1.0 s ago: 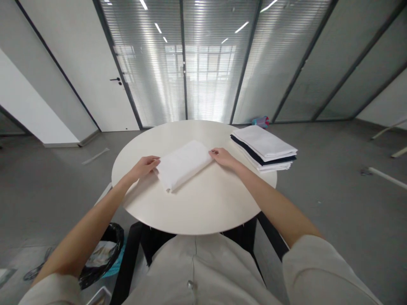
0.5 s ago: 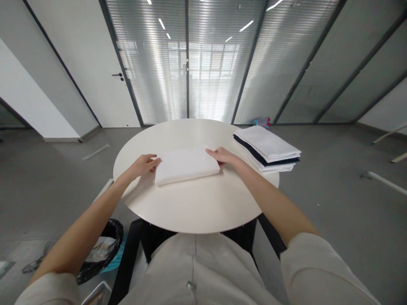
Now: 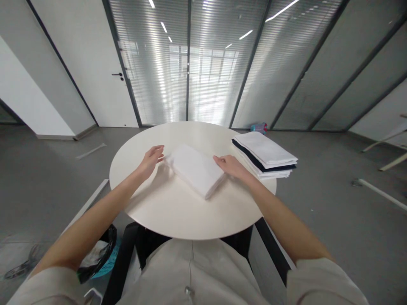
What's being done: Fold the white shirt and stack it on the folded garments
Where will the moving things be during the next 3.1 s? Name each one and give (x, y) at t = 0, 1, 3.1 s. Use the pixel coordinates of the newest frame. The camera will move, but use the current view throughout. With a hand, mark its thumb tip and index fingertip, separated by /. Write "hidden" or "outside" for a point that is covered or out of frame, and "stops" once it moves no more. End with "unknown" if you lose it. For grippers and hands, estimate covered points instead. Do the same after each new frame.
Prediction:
folded white shirt: (196, 169) (185, 159) (267, 141)
left hand: (164, 148)/(164, 147) (160, 153)/(162, 161) unknown
right hand: (211, 158)/(216, 170) (210, 145)/(214, 157) (304, 142)/(292, 143)

